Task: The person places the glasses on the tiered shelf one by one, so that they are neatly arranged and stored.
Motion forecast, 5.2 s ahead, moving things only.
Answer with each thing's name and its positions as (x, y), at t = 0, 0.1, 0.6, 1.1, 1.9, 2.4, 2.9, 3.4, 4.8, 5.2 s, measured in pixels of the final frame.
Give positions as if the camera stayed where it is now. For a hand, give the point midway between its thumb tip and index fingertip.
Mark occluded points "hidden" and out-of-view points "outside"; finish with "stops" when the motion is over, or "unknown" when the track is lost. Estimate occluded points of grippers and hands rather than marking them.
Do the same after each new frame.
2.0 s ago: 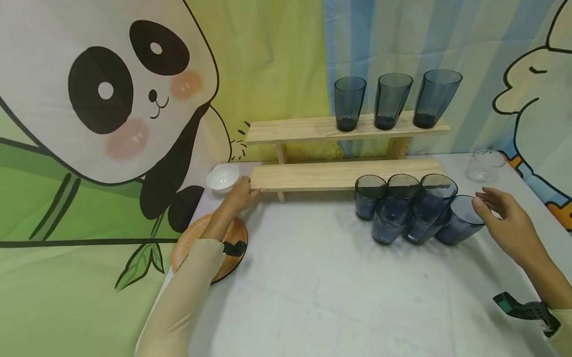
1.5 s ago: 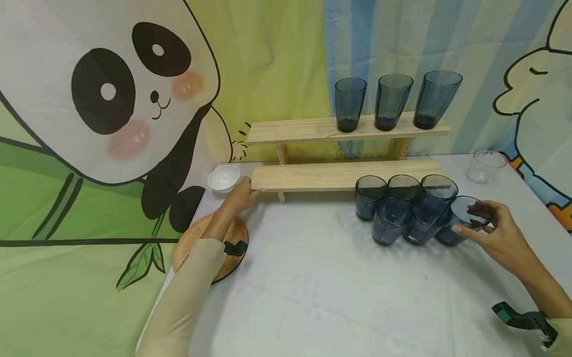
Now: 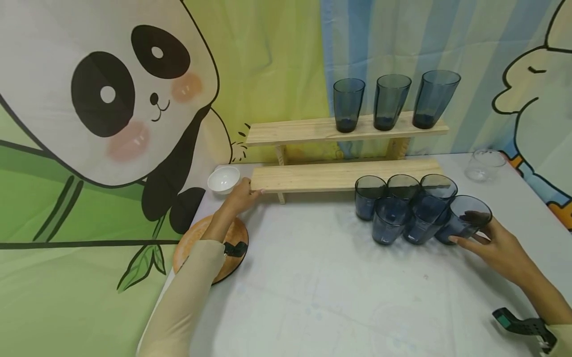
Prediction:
blue translucent glass: (463, 220) (463, 220) (471, 216) (489, 197) (489, 158) (449, 146) (411, 140) (379, 134) (316, 115) (311, 112)
right hand: (458, 224) (459, 224) (467, 220) (486, 201) (487, 158) (445, 151) (407, 142) (376, 137) (316, 116) (311, 111)

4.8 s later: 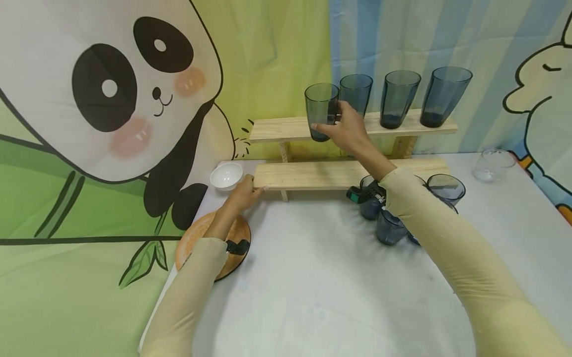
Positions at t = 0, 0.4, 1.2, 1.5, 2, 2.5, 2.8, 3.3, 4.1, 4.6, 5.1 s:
blue translucent glass: (322, 112) (316, 109) (313, 105) stops
right hand: (321, 113) (316, 108) (313, 103) (314, 102) (315, 110) (325, 125) (356, 135) (432, 157) (452, 181) (454, 189) (445, 192)

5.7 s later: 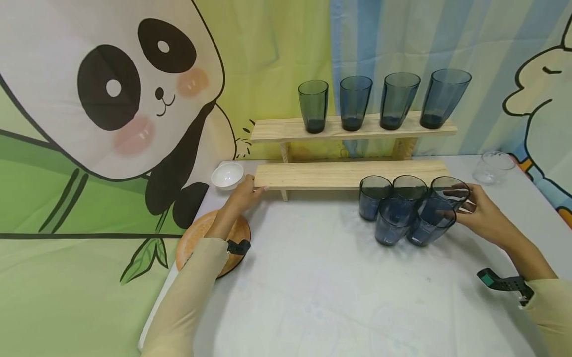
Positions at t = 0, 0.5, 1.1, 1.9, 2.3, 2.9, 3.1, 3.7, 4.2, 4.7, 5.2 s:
blue translucent glass: (444, 200) (452, 203) (463, 195) (458, 153) (421, 144) (357, 144) (340, 143) (292, 120) (272, 105) (269, 107) (269, 109)
right hand: (446, 200) (453, 204) (465, 194) (459, 150) (421, 139) (360, 139) (342, 140) (295, 118) (273, 102) stops

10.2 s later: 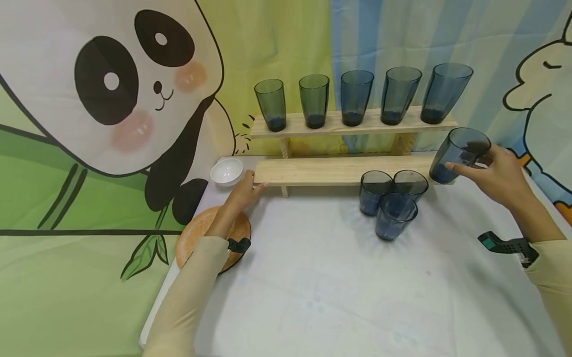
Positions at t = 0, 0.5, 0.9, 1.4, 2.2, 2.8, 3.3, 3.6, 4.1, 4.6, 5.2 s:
blue translucent glass: (459, 156) (446, 150) (441, 148) stops
blue translucent glass: (407, 192) (407, 192) (407, 192) (407, 192) (407, 192) (407, 192) (407, 192) (408, 193) (415, 197) (419, 197) (420, 169)
right hand: (457, 159) (445, 152) (441, 149) (440, 146) (444, 179) (415, 188) (410, 186) (411, 190) (418, 193) (422, 193) (421, 164)

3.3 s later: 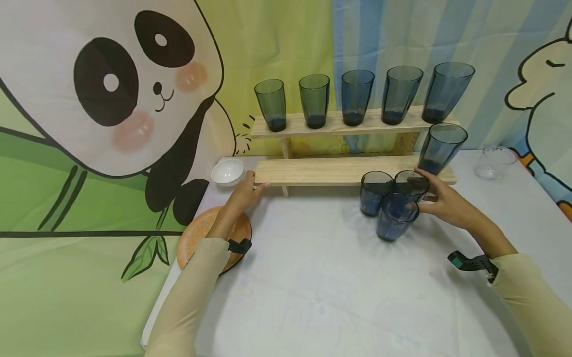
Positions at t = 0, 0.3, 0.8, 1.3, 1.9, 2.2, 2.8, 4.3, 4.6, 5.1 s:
blue translucent glass: (408, 192) (409, 194) (416, 197) (421, 198) (421, 169) (413, 158) (398, 150) stops
right hand: (411, 186) (412, 190) (419, 194) (424, 194) (423, 164) (414, 153) (398, 144) (418, 180) (408, 208) (395, 220)

